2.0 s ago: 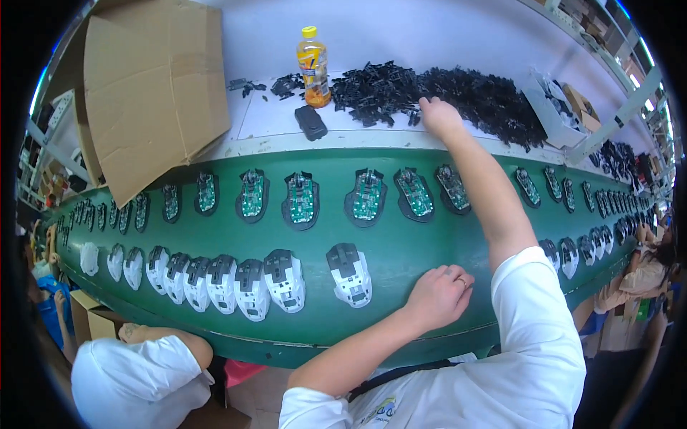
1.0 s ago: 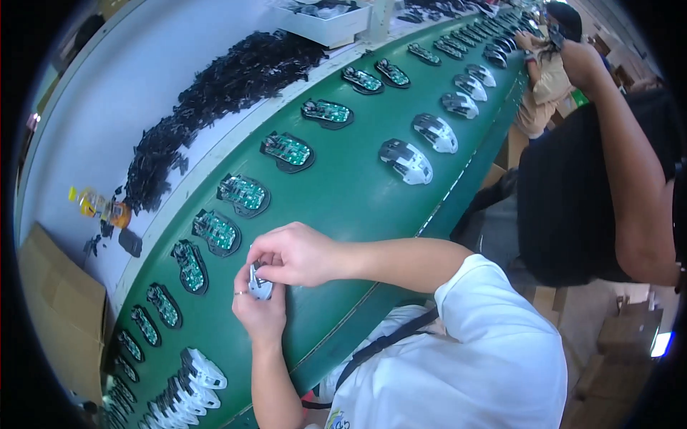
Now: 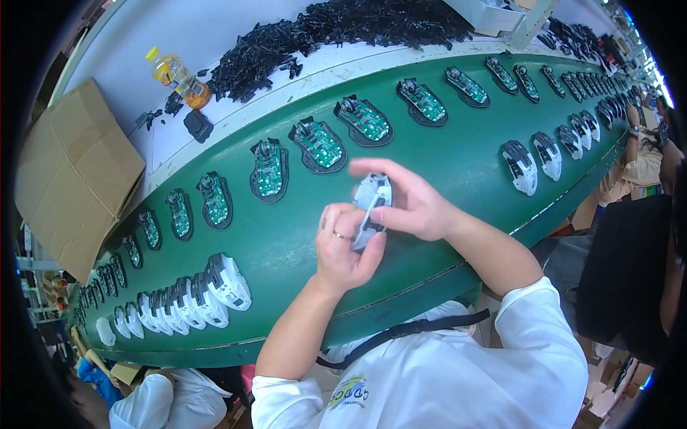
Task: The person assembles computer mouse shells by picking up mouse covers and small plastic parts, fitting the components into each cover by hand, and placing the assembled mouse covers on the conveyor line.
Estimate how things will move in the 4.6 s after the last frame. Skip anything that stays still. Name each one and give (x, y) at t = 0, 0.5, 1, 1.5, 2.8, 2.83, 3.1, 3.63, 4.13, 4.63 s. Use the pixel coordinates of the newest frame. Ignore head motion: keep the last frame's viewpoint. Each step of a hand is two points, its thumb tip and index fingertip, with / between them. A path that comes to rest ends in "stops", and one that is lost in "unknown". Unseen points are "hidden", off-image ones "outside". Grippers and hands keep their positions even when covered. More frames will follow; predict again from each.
white and black mouse cover: (370, 208) (363, 217) (369, 202) (352, 210) (335, 212) (338, 213) (347, 212) (342, 214) (347, 220) (336, 220)
left hand: (378, 229)/(367, 218) (361, 242)/(358, 234) (373, 235)/(353, 202) (367, 223)/(340, 185) (315, 217)/(338, 189) (321, 220)/(338, 189) (344, 225)/(338, 185) (306, 207)/(354, 204) (330, 219)/(351, 200) (325, 230)/(331, 196)
right hand: (375, 211)/(361, 166) (365, 235)/(346, 183) (367, 216)/(363, 164) (337, 57)/(335, 54) (359, 214)/(351, 205) (359, 215)/(351, 206) (355, 210)/(354, 198) (355, 216)/(352, 206) (360, 221)/(346, 217) (357, 217)/(349, 210)

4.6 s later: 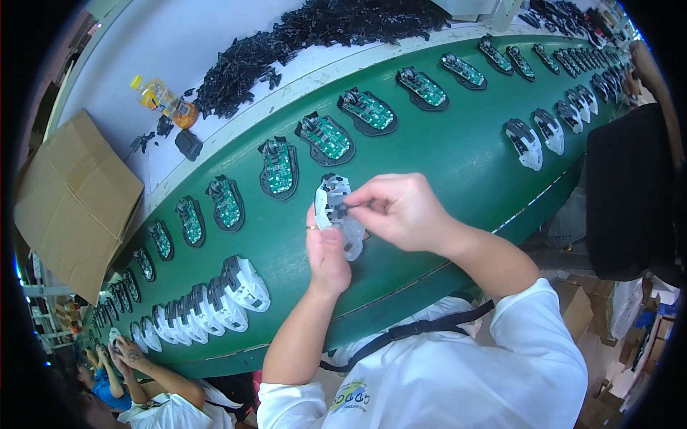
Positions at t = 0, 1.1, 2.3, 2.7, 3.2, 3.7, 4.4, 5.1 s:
white and black mouse cover: (338, 216) (341, 211) (327, 225) (365, 232) (494, 156) (494, 163) stops
white and black mouse cover: (247, 283) (247, 283) (247, 283) (247, 283) (247, 283) (236, 266) (291, 231) (315, 212)
small black plastic insert: (340, 209) hidden (328, 220) hidden hidden hidden hidden hidden
small black plastic side button: hidden hidden hidden hidden hidden (265, 77) (335, 168) (334, 222)
left hand: (329, 227)/(333, 194) (355, 236)/(331, 194) (283, 223)/(332, 196) (310, 229)/(359, 228) (355, 254)/(343, 238) (293, 254)/(254, 238) (313, 238)/(269, 209) (332, 232)/(316, 221)
right hand: (359, 211)/(351, 205) (355, 216)/(357, 207) (347, 233)/(333, 184) (362, 211)/(329, 182) (491, 159)/(503, 132) (285, 78)/(274, 77) (338, 171)/(329, 156) (339, 229)/(340, 216)

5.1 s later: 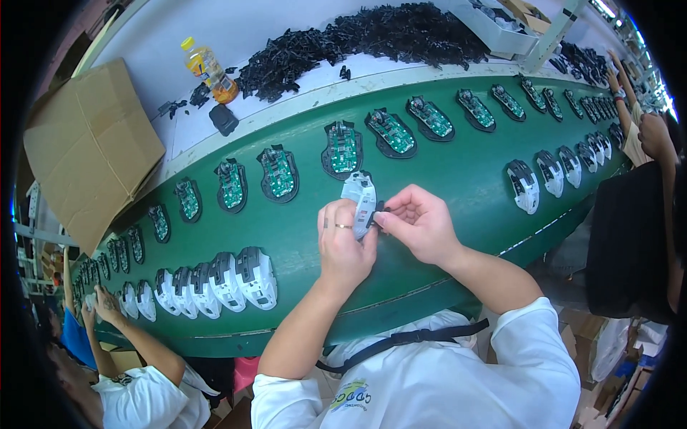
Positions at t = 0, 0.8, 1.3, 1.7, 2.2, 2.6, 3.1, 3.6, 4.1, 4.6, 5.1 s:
white and black mouse cover: (360, 202) (364, 209) (365, 215) (367, 217) (366, 218) (344, 216) (345, 221) (338, 209) (342, 214) (360, 219) (360, 219)
slim black plastic piece: hidden hidden hidden hidden hidden hidden hidden (394, 47) (356, 72) (295, 87) (295, 87)
left hand: (371, 223)/(360, 209) (375, 234)/(370, 215) (368, 233)/(366, 216) (367, 237)/(369, 221) (364, 237)/(364, 221) (354, 243)/(339, 188) (350, 220)/(342, 190) (350, 212)/(320, 181) (349, 214)/(341, 199) (367, 224)/(356, 203) (366, 223)/(354, 203)
right hand: (381, 220)/(384, 209) (379, 226)/(383, 214) (379, 230)/(374, 189) (373, 236)/(366, 180) (368, 236)/(365, 183) (358, 224)/(331, 185) (387, 60)/(395, 53) (405, 49)/(398, 44) (349, 83)/(350, 79) (409, 65)/(405, 59) (397, 65)/(400, 60)

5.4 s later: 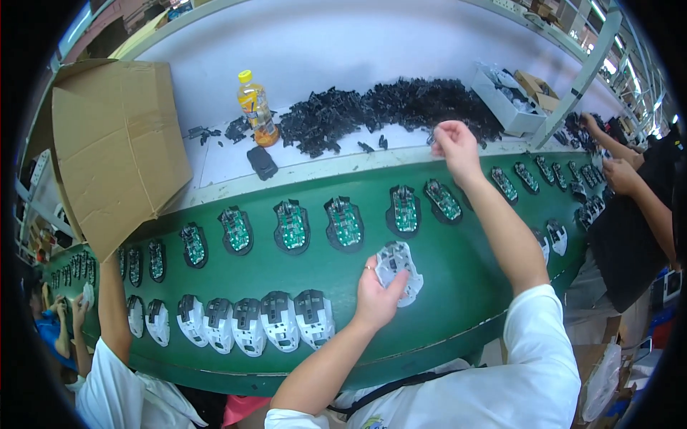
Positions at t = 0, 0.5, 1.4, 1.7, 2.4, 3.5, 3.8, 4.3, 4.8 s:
white and black mouse cover: (398, 272) (404, 276) (395, 271) (395, 272) (392, 275) (384, 279) (387, 276) (388, 278) (384, 285)
small black plastic insert: (432, 138) (402, 265) (387, 272) (386, 271) (384, 275) (394, 272) (387, 271) (383, 278) (378, 285)
left hand: (406, 272)/(395, 255) (372, 263)/(396, 249) (397, 295)/(374, 250) (396, 297)/(374, 251) (396, 298)/(379, 254) (379, 294)/(369, 254) (389, 299)/(370, 253) (389, 302)/(374, 255) (373, 300)/(370, 258)
right hand: (438, 132)/(437, 128) (419, 277)/(415, 272) (402, 275)/(398, 272) (402, 276)/(404, 270) (398, 285)/(398, 276) (402, 279)/(401, 269) (396, 279)/(395, 269) (390, 282)/(391, 273) (396, 290)/(387, 248)

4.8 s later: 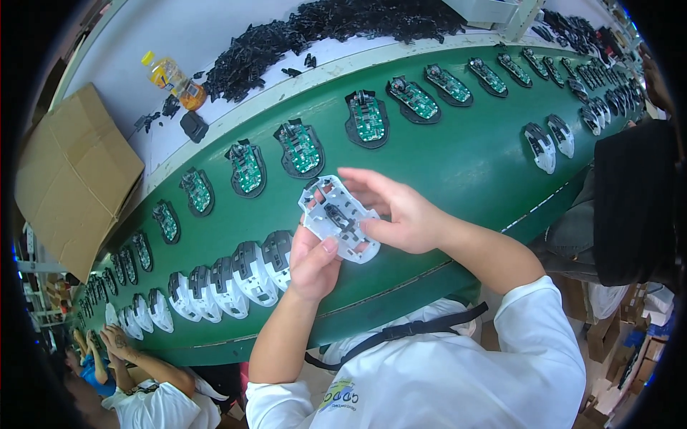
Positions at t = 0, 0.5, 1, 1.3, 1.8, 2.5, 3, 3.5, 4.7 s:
white and black mouse cover: (339, 219) (344, 224) (323, 242) (373, 198) (443, 170) (498, 149) stops
white and black mouse cover: (279, 260) (279, 260) (279, 260) (279, 260) (279, 260) (314, 244) (342, 193) (351, 202) (344, 215)
small black plastic side button: (310, 60) (310, 60) (310, 60) (310, 60) (310, 60) (318, 44) (367, 171) (359, 196) (356, 221)
left hand: (331, 239)/(327, 187) (343, 250)/(334, 192) (314, 238)/(290, 189) (291, 303)/(241, 238) outside/(304, 428) (342, 267)/(288, 229) (355, 218)/(337, 184) (367, 219)/(348, 195) (343, 244)/(347, 220)
right hand: (363, 220)/(342, 172) (357, 232)/(334, 206) (346, 241)/(315, 210) (399, 191)/(374, 155) (455, 122)/(457, 102) (304, 61)/(318, 50) (373, 174)/(374, 158) (360, 199)/(364, 181) (350, 234)/(338, 176)

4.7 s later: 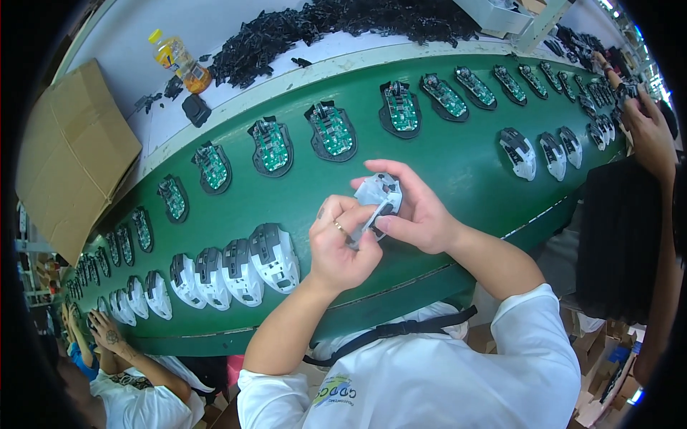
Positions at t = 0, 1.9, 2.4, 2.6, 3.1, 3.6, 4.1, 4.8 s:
white and black mouse cover: (376, 204) (348, 205) (311, 204) (309, 206) (290, 204) (321, 216) (311, 215) (322, 219)
small black plastic insert: hidden hidden (366, 34) (367, 39) (319, 119) (323, 204) (307, 213) (319, 219)
left hand: (369, 234)/(377, 209) (364, 227)/(339, 185) (297, 213)/(330, 192) (291, 213)/(328, 190) (251, 209)/(301, 184) (295, 221)/(320, 195) (279, 218)/(312, 198) (306, 229)/(320, 199)
right hand: (379, 223)/(369, 164) (364, 29)/(360, 22) (369, 31)/(371, 26) (372, 35)/(373, 31) (329, 120)/(328, 130) (344, 215)/(337, 204) (337, 231)/(323, 221) (330, 220)/(332, 210)

